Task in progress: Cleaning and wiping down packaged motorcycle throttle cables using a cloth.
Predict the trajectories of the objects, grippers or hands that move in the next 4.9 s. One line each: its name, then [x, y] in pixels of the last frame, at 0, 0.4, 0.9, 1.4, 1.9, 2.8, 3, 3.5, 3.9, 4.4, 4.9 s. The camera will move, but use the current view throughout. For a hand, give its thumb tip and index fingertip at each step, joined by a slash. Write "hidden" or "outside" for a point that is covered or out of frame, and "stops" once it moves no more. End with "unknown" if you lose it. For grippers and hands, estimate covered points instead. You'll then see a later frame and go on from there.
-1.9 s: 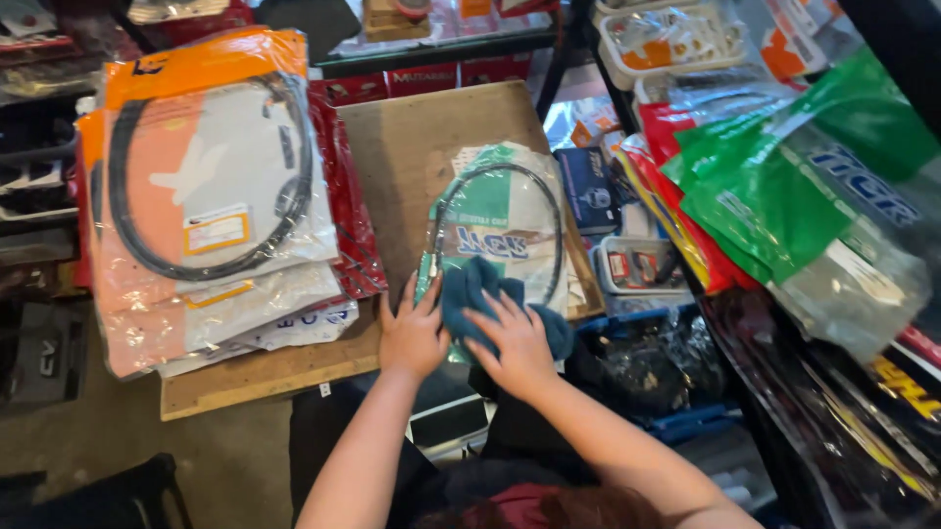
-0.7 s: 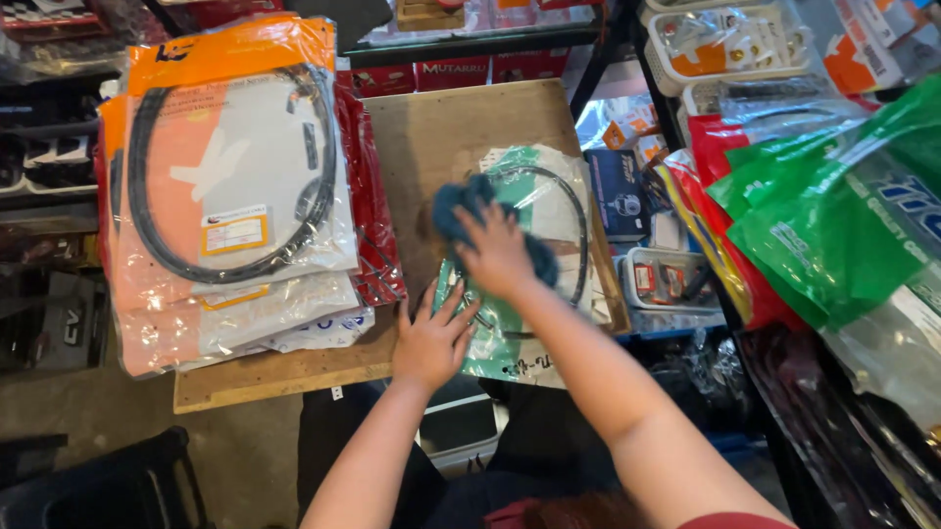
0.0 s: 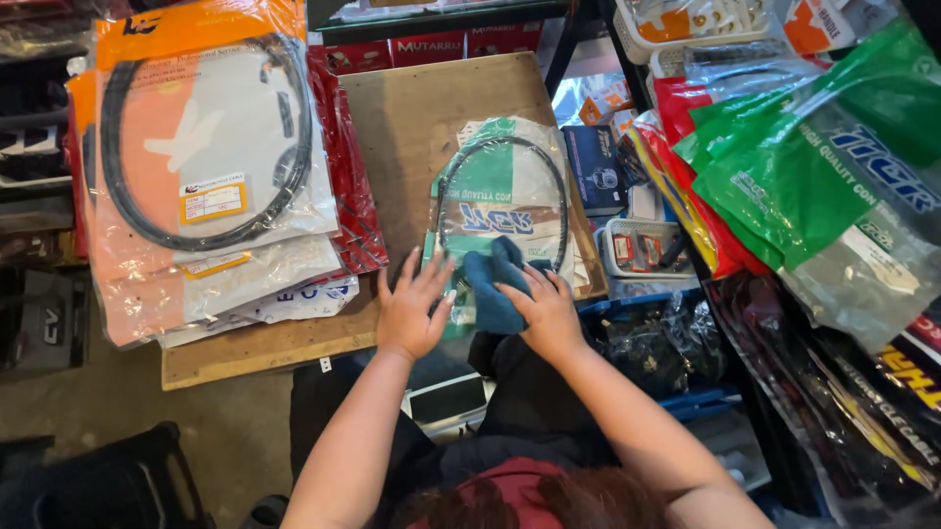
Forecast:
teal cleaning cloth: [500, 287] [527, 285] [604, 267] [522, 362] [593, 218] [525, 243] [525, 243] [497, 235] [481, 154] [448, 217] [493, 226]
green and silver Tier cable package: [500, 223] [508, 220] [504, 182] [477, 230] [474, 229] [475, 234] [474, 233] [475, 237] [475, 243] [471, 240] [488, 232]
left hand: [449, 295]/[453, 261] [445, 293]/[421, 246] [459, 298]/[442, 253] [461, 297]/[442, 251] [459, 295]/[441, 248] [460, 288]/[432, 245] [460, 287]/[441, 247] [461, 288]/[441, 249] [458, 296]/[439, 257] [451, 300]/[433, 271] [456, 290]/[442, 252]
right hand: [515, 320]/[497, 284] [545, 299]/[538, 281] [598, 244]/[575, 237] [502, 347]/[508, 344] [559, 264]/[596, 226] [503, 292]/[518, 244] [504, 298]/[517, 248] [475, 273]/[487, 239] [447, 183]/[472, 157] [427, 250]/[431, 219] [461, 263]/[474, 221]

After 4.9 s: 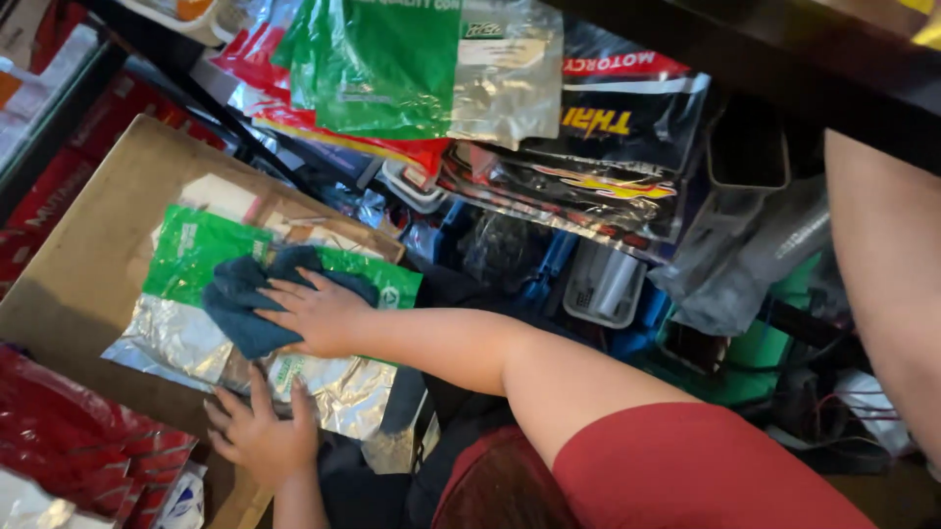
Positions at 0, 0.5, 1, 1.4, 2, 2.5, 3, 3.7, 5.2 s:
teal cleaning cloth: [276, 298] [286, 294] [284, 291] [288, 292] [267, 279] [224, 217] [336, 361] [339, 354] [348, 367]
green and silver Tier cable package: [272, 312] [282, 321] [275, 320] [276, 313] [278, 321] [277, 330] [276, 317] [268, 306] [202, 317]
left hand: [295, 386]/[253, 369] [315, 381]/[228, 379] [303, 382]/[230, 374] [308, 378]/[219, 378] [298, 380]/[233, 368] [292, 385]/[233, 370] [276, 394]/[230, 365] [310, 394]/[299, 378] [283, 374]/[264, 359]
right hand: [281, 356]/[257, 311] [292, 350]/[258, 308] [293, 348]/[258, 305] [297, 347]/[264, 302] [284, 329]/[256, 289] [214, 254]/[208, 217] [373, 394]/[315, 381] [366, 399]/[311, 379] [362, 365]/[343, 353]

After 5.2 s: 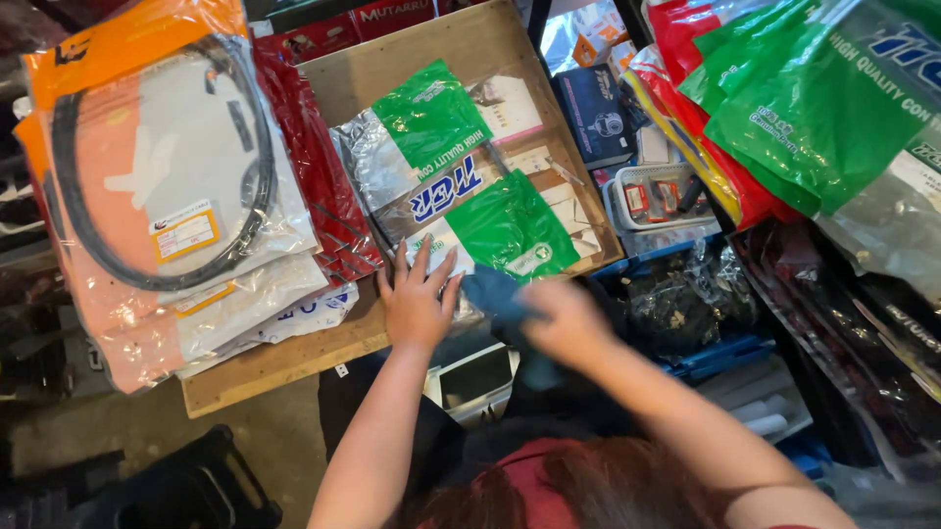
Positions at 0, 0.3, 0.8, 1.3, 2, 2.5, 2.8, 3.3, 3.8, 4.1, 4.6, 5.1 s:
teal cleaning cloth: [512, 316] [589, 258] [567, 263] [576, 252] [574, 253] [489, 333] [523, 345] [502, 215] [498, 219] [501, 213] [510, 209] [518, 224]
right hand: [523, 323]/[518, 302] [579, 240]/[581, 219] [549, 232]/[554, 220] [542, 275]/[538, 258] [540, 252]/[542, 240] [466, 344]/[463, 336] [505, 326]/[498, 313] [493, 225]/[499, 184] [498, 240]/[509, 209] [504, 236]/[517, 207] [508, 222]/[521, 195] [527, 238]/[531, 210]

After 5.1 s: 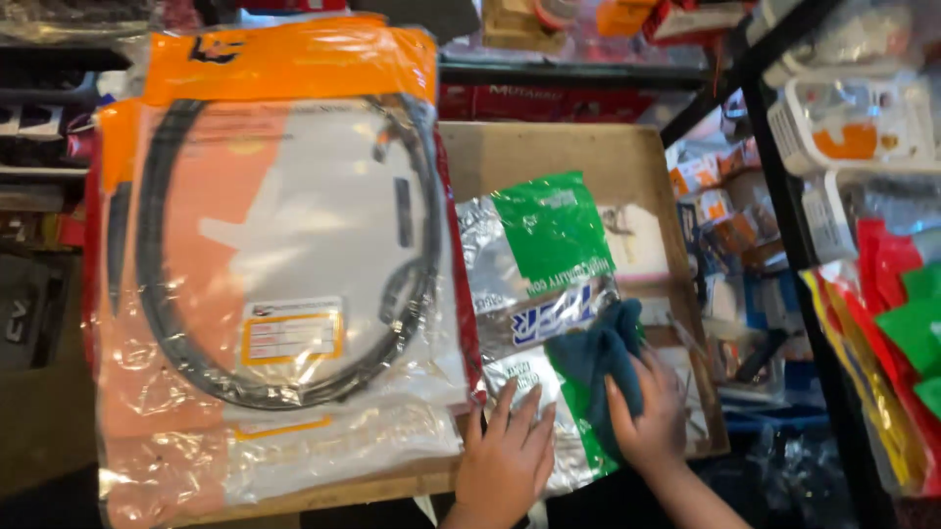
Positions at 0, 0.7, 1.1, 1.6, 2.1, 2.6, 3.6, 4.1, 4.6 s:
teal cleaning cloth: [606, 364] [621, 344] [603, 358] [608, 358] [598, 353] [583, 346] [589, 326] [578, 252] [560, 299]
green and silver Tier cable package: [550, 326] [569, 309] [557, 329] [555, 319] [542, 319] [539, 320] [569, 351] [572, 353] [578, 361]
left hand: [555, 436]/[556, 407] [554, 442]/[561, 415] [558, 451]/[559, 417] [528, 402]/[505, 357] [522, 400]/[487, 350] [531, 399]/[491, 347] [531, 415]/[506, 355] stops
right hand: [614, 385]/[626, 356] [629, 365]/[637, 348] [607, 381]/[617, 357] [603, 380]/[615, 352] [593, 379]/[600, 351] [578, 369]/[593, 342] [567, 323]/[583, 281] [558, 244]/[569, 203] [530, 319]/[541, 272]

